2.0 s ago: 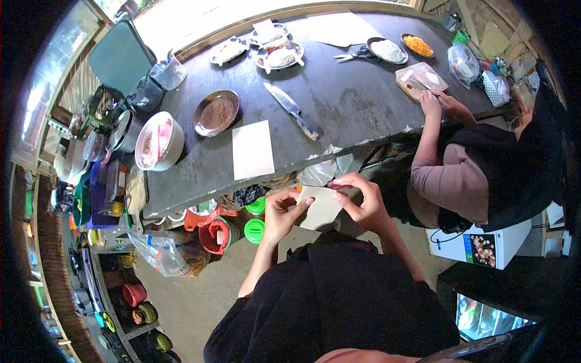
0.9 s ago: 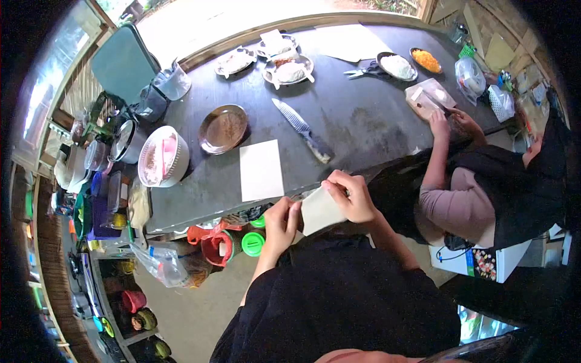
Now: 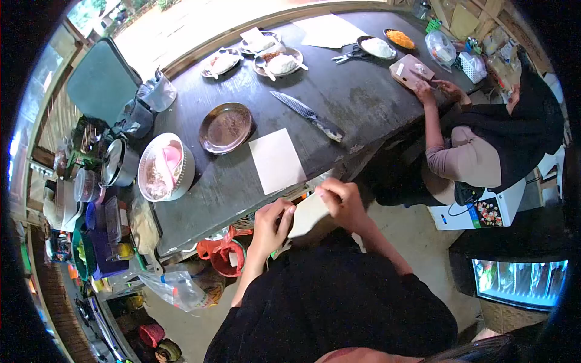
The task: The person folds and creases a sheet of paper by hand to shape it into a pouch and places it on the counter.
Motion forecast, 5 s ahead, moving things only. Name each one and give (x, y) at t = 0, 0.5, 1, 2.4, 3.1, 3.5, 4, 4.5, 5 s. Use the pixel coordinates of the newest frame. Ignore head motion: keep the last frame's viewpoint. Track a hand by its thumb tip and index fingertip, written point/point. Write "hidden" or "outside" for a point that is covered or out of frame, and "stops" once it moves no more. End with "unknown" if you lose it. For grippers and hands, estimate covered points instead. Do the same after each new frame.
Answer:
folded brown paper sheet: (309, 216) (358, 180) (388, 166) (396, 299) (400, 229) (397, 185) (389, 174) (375, 197) (369, 203)
left hand: (292, 206)/(290, 207) (335, 170)/(334, 166) (370, 162)/(369, 159) (388, 296)/(385, 294) (386, 224)/(381, 223) (382, 179)/(378, 175) (364, 170)/(368, 164) (365, 187)/(363, 180) (362, 199)/(364, 192)
right hand: (320, 188)/(319, 189) (368, 151)/(370, 155) (389, 147)/(387, 145) (400, 293)/(396, 293) (401, 216)/(396, 212) (396, 167)/(394, 167) (393, 151)/(389, 151) (385, 182)/(380, 179) (377, 198)/(373, 192)

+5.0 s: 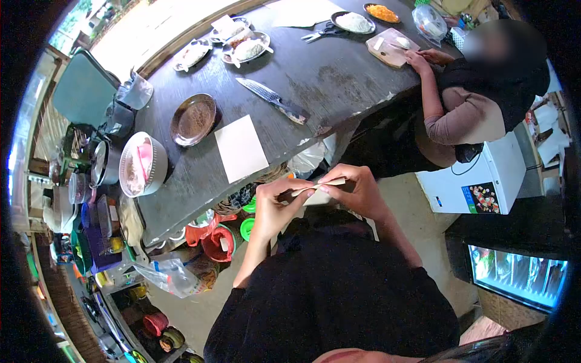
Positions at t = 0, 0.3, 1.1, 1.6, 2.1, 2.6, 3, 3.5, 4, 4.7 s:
folded brown paper sheet: (317, 193) (327, 188) (364, 144) (343, 143) (330, 143) (324, 162) (292, 181) (295, 224) (319, 273) (356, 331)
left hand: (309, 188)/(310, 181) (319, 183)/(318, 177) (342, 139)/(338, 138) (311, 147)/(307, 149) (285, 147)/(286, 152) (316, 150)/(306, 157) (281, 173)/(280, 170) (284, 218)/(273, 215) (302, 261)/(302, 256) (349, 323)/(348, 322)
right hand: (325, 187)/(322, 180) (332, 180)/(330, 176) (376, 125)/(375, 127) (356, 118)/(356, 119) (341, 114)/(339, 116) (319, 143)/(321, 143) (287, 169)/(289, 166) (314, 201)/(317, 200) (327, 251)/(326, 248) (372, 324)/(378, 328)

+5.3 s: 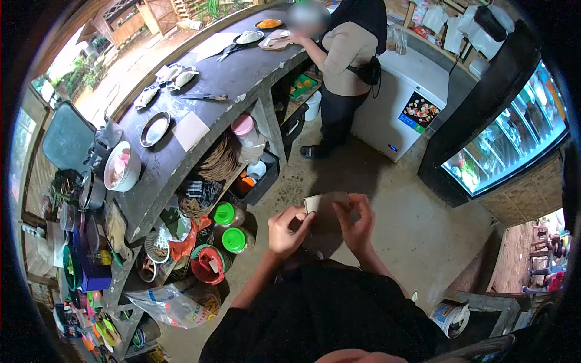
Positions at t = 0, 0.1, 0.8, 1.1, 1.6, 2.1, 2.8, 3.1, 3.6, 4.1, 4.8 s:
folded brown paper sheet: (326, 216) (325, 219) (304, 213) (291, 205) (211, 160) (170, 151) (169, 108) (189, 88) (186, 119) (174, 117) (159, 145)
left hand: (310, 212)/(305, 214) (313, 218)/(307, 218) (296, 220)/(292, 222) (283, 211)/(283, 206) (215, 164)/(217, 165) (175, 157)/(173, 155) (172, 110)/(168, 109) (189, 92)/(184, 90) (183, 127)/(186, 126) (170, 138)/(172, 137) (149, 164)/(151, 163)
right hand: (338, 201)/(342, 203) (339, 204)/(344, 206) (313, 215)/(316, 216) (298, 200)/(289, 198) (218, 158)/(216, 148) (172, 147)/(169, 140) (177, 103)/(175, 98) (193, 85)/(192, 79) (203, 80)/(200, 74) (181, 98)/(180, 93) (171, 126)/(169, 124)

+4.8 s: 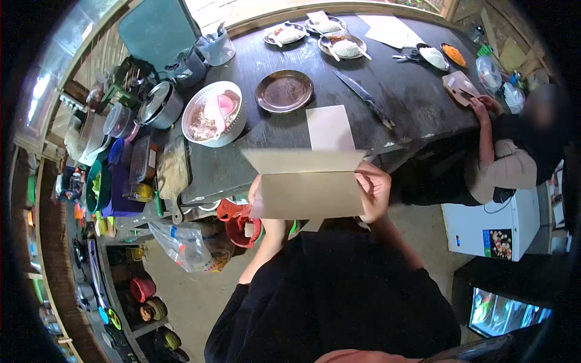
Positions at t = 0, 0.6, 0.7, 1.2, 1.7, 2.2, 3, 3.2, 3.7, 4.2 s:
folded brown paper sheet: (307, 180) (325, 207) (328, 204) (358, 168) (417, 133) (422, 125) (390, 129) (382, 142) (374, 153) (416, 141)
left hand: (272, 184)/(276, 183) (260, 231)/(263, 221) (294, 239)/(292, 228) (348, 186)/(349, 181) (420, 140)/(422, 130) (417, 131)/(418, 122) (380, 133)/(358, 106) (372, 149)/(367, 126) (373, 153)/(370, 128) (394, 137)/(390, 131)
right hand: (344, 177)/(344, 173) (365, 189)/(366, 185) (368, 188)/(370, 184) (393, 156)/(395, 152) (428, 139)/(431, 134) (426, 127)/(429, 121) (408, 122)/(407, 118) (390, 135)/(393, 128) (380, 148)/(385, 140) (432, 142)/(437, 131)

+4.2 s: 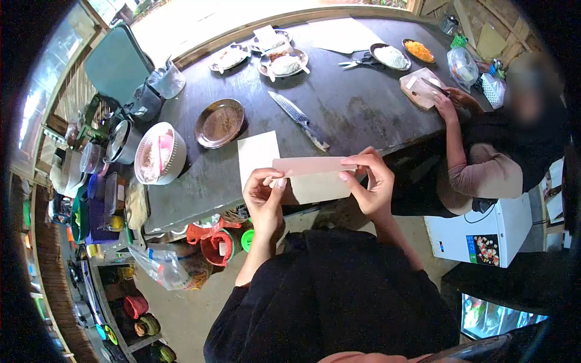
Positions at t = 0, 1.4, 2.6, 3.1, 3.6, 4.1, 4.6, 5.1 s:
folded brown paper sheet: (313, 178) (297, 303) (350, 174) (292, 153) (282, 144) (311, 143) (350, 155) (368, 169)
left hand: (284, 177)/(278, 172) (288, 310)/(278, 308) (353, 179)/(340, 171) (296, 154)/(285, 148) (284, 144)/(276, 139) (311, 141)/(304, 135) (351, 151)/(344, 146) (365, 170)/(360, 164)
right hand: (341, 175)/(345, 161) (325, 310)/(329, 307) (354, 182)/(357, 166) (300, 150)/(300, 133) (288, 141)/(290, 126) (318, 140)/(324, 131) (359, 154)/(364, 143) (378, 165)/(379, 158)

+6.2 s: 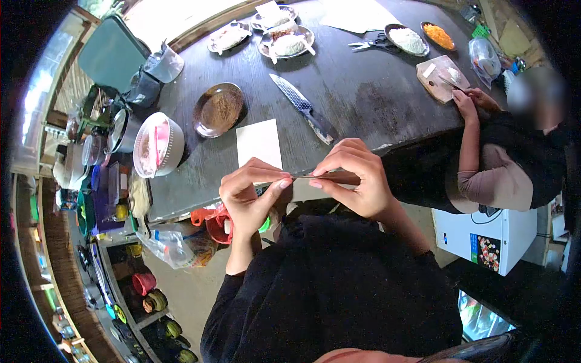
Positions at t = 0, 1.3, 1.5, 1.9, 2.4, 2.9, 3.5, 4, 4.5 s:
folded brown paper sheet: (304, 180) (367, 206) (373, 211) (376, 216) (386, 208) (359, 207) (324, 203) (358, 184) (375, 191)
left hand: (288, 176)/(282, 173) (339, 195)/(337, 191) (344, 203)/(341, 200) (362, 215)/(360, 207) (348, 209)/(348, 205) (318, 202)/(313, 204) (306, 194)/(307, 190) (328, 180)/(325, 178) (368, 191)/(367, 184)
right hand: (317, 179)/(321, 172) (389, 200)/(397, 198) (393, 203)/(400, 201) (393, 202)/(392, 200) (407, 189)/(406, 190) (389, 178)/(385, 181) (337, 173)/(336, 174) (392, 172)/(388, 170) (375, 192)/(378, 178)

